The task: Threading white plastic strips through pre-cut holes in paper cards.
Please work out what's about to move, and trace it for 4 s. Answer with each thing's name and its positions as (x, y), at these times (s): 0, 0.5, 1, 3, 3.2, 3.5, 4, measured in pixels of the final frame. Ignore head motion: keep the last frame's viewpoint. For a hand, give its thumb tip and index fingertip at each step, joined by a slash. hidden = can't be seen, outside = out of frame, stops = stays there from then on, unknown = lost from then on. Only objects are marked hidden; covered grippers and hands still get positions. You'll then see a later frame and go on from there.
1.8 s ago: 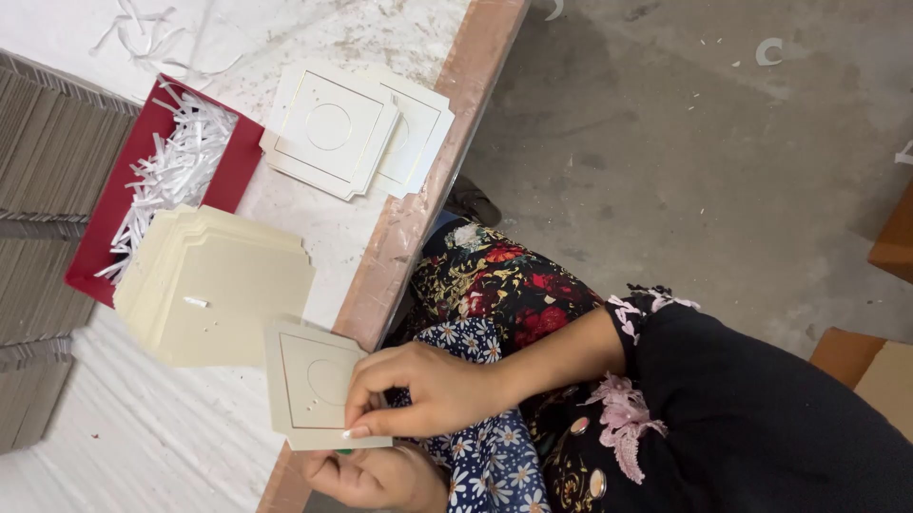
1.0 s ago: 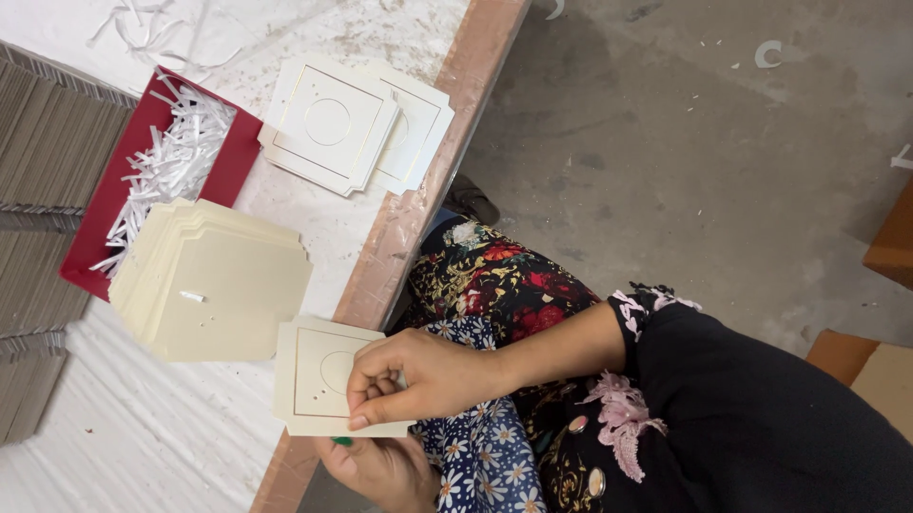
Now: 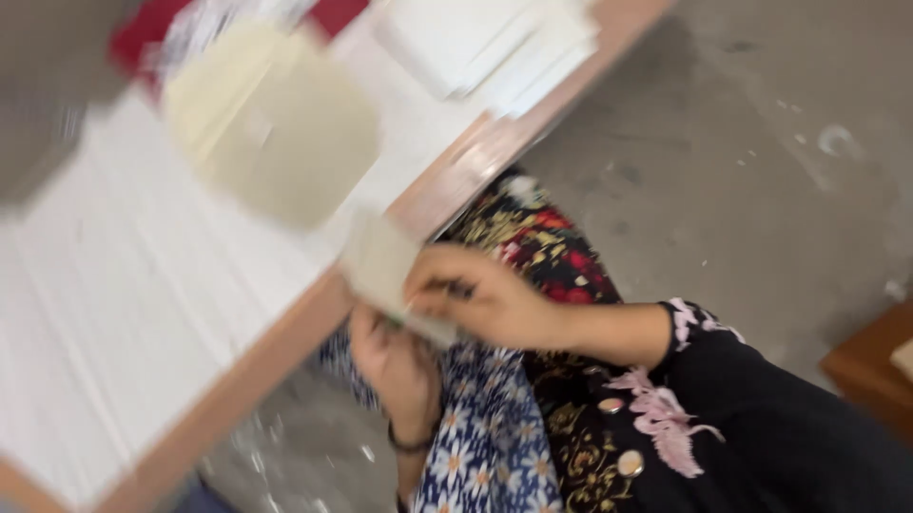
cream paper card with gold border: (391, 274) (407, 259) (363, 275) (273, 154) stops
left hand: (403, 314)/(392, 286) (414, 293)/(413, 287) (415, 302)/(405, 302) outside (294, 393)/(291, 352) (396, 264)/(360, 250) (406, 271)/(399, 264)
right hand: (420, 304)/(415, 297) (430, 287)/(427, 286) (426, 310)/(421, 292) unknown

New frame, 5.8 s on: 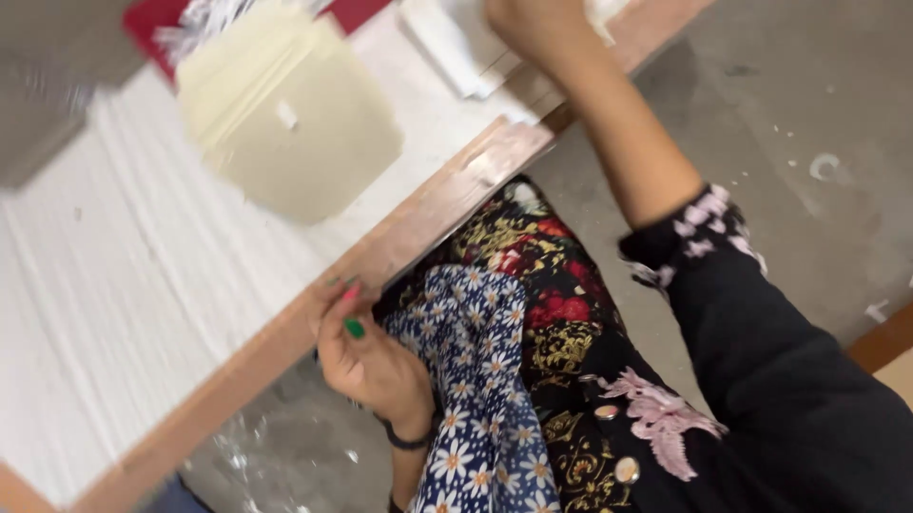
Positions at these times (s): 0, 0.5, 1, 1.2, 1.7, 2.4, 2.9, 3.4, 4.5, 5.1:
cream paper card with gold border: hidden (458, 7) (420, 273) (398, 325) (454, 299) (434, 256) (429, 251) (440, 246) (357, 251) (378, 287)
white plastic strip: hidden hidden hidden hidden hidden (420, 293) (424, 289) (438, 261) (434, 283) (393, 317)
left hand: (355, 324)/(358, 296) (348, 311)/(354, 292) (390, 311)/(345, 279) (400, 316)/(361, 298) (418, 305)/(406, 300) (418, 296)/(400, 287) (409, 297)/(401, 290) (412, 297)/(401, 285) (456, 316)/(417, 296) (402, 313)/(389, 318)

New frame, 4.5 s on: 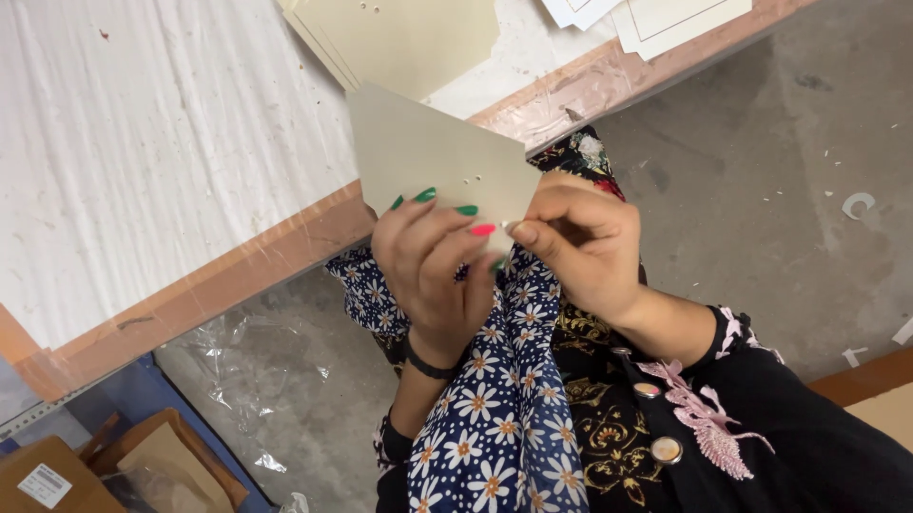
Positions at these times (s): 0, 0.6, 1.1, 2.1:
cream paper card with gold border: (435, 168) (467, 213) (476, 204) (436, 215)
white plastic strip: (506, 225) (471, 250) (496, 260) (497, 266)
left hand: (525, 266)/(492, 235) (468, 248)/(448, 250) (444, 269)/(444, 250) (474, 267)/(463, 258)
right hand: (520, 229)/(516, 220) (491, 271)/(491, 248) (498, 265)/(490, 256) (496, 290)/(502, 266)

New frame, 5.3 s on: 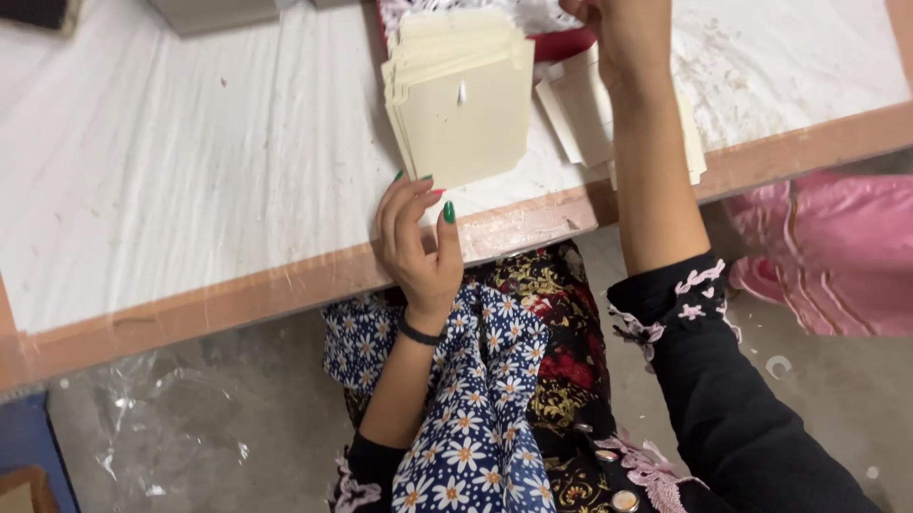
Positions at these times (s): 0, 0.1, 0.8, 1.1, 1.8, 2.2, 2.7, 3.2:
white plastic strip: hidden hidden hidden (483, 242) (490, 253) (507, 266) (494, 278) hidden
left hand: (445, 211)/(437, 198) (447, 214)/(440, 202) (471, 250)/(471, 244) (484, 268)/(484, 269) (498, 295)/(500, 290) (506, 296)/(503, 294) (494, 281)/(484, 257) (494, 282)/(492, 268)

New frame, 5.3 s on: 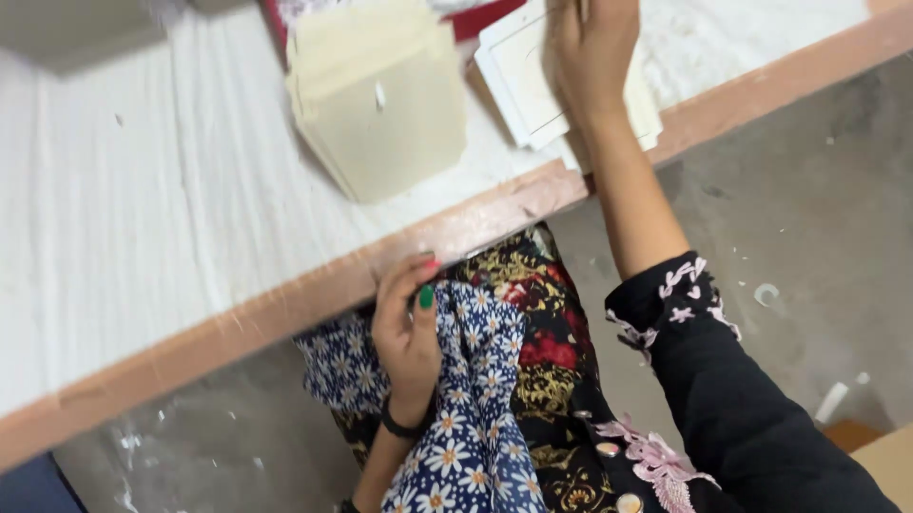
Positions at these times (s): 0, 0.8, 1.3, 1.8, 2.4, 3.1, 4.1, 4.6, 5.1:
cream paper card with gold border: hidden (467, 275) (474, 249) (472, 253) (490, 252) (490, 244) (412, 237) (463, 263) (466, 256)
white plastic strip: hidden (471, 215) (463, 282) (458, 288) (470, 276) (477, 285) (454, 297) stops
left hand: (430, 290)/(434, 268) (460, 276)/(419, 229) (444, 288)/(438, 270) (450, 291)/(439, 283) (443, 298)/(434, 284) (456, 298)/(452, 289) (447, 294)/(430, 294) (425, 307)/(413, 299) (432, 304)/(421, 297)

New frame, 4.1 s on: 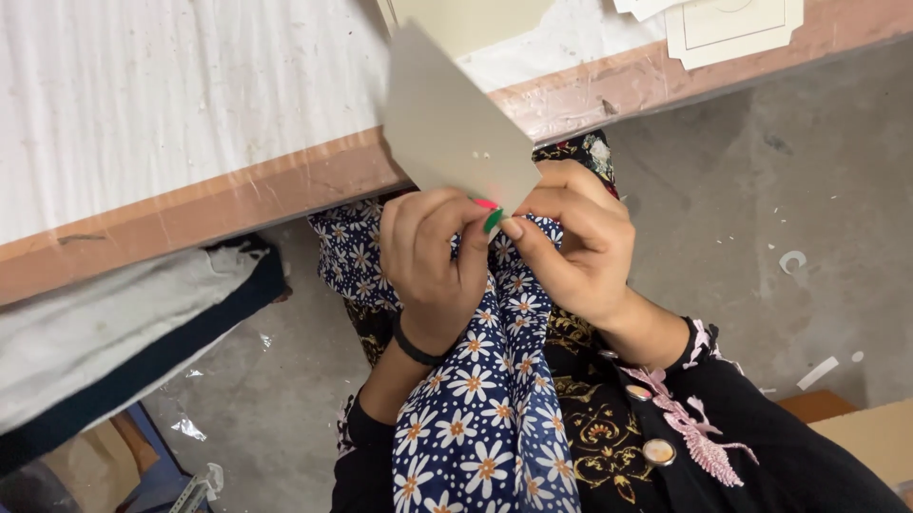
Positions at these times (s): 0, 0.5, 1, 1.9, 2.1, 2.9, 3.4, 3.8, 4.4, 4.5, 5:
cream paper card with gold border: (454, 128) (508, 172) (514, 165) (503, 159) (508, 150) (515, 166) (465, 153) (458, 160) outside outside outside
white plastic strip: (501, 211) (484, 216) (492, 214) (493, 217) (494, 218) (507, 214) (515, 222) hidden hidden hidden outside
left hand: (492, 206)/(474, 203) (462, 217)/(447, 205) (471, 215)/(457, 204) (473, 214)/(458, 203) (476, 215)/(460, 203) (496, 216)/(490, 198) (501, 224)/(481, 213) (497, 224)/(485, 212) (452, 203)/(451, 183) (454, 195)/(449, 176) (510, 45)/outside
right hand: (511, 218)/(513, 203) (510, 220)/(511, 212) (510, 228)/(517, 211) (516, 228)/(514, 210) (516, 224)/(517, 212) (528, 217)/(526, 217) (506, 247)/(523, 213) (515, 233)/(530, 215) outside outside outside

